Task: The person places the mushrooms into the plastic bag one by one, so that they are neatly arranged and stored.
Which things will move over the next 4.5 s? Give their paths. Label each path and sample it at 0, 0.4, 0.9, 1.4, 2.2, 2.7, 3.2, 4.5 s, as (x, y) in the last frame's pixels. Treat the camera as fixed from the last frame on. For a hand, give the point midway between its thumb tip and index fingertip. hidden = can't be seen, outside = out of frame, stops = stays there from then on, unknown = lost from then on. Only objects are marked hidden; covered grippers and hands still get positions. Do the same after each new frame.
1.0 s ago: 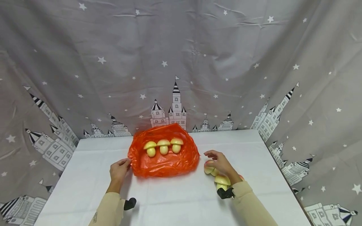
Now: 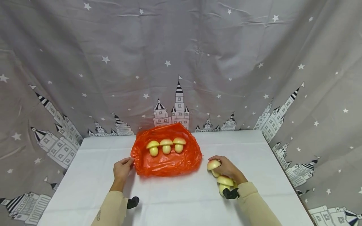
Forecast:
yellow toy mushroom: (214, 168) (214, 164) (211, 158) (203, 154) (191, 149) (180, 149) (173, 151) (159, 159)
right hand: (205, 166) (204, 160) (202, 154) (195, 150) (183, 145) (172, 145) (165, 147) (152, 154)

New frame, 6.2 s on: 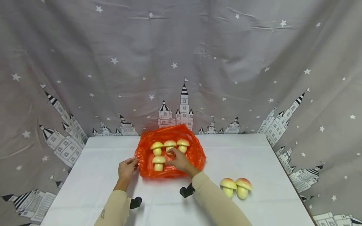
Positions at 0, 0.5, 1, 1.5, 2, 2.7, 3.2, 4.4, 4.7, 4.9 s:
yellow toy mushroom: (228, 186) (228, 186) (228, 186) (228, 186) (228, 186) (229, 189) (227, 183) (210, 164) (204, 161) (201, 159)
right hand: (160, 157) (176, 157) (191, 161) (209, 167) (216, 176) (217, 183) (215, 176) (201, 160) (196, 157) (192, 154)

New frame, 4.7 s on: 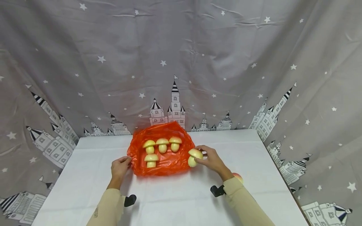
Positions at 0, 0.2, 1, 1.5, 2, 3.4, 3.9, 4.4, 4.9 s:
yellow toy mushroom: (194, 157) (191, 155) (177, 153) (172, 154) (167, 155) (163, 159) stops
right hand: (188, 154) (184, 151) (170, 148) (165, 150) (160, 151) (156, 155) (168, 149) (185, 149) (201, 155)

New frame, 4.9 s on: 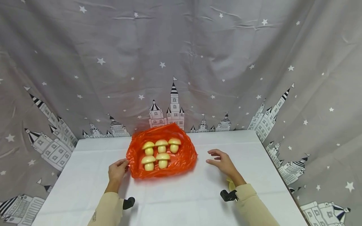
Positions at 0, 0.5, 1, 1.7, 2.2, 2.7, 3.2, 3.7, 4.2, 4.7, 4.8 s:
yellow toy mushroom with reddish cap: (232, 184) (232, 184) (232, 184) (230, 182) (219, 177) (208, 170) (196, 162) (187, 157) (181, 155) (177, 156) (177, 156)
right hand: (200, 156) (213, 166) (217, 175) (217, 177) (207, 173) (197, 165) (186, 158) (176, 153) (170, 150) (166, 151) (166, 151)

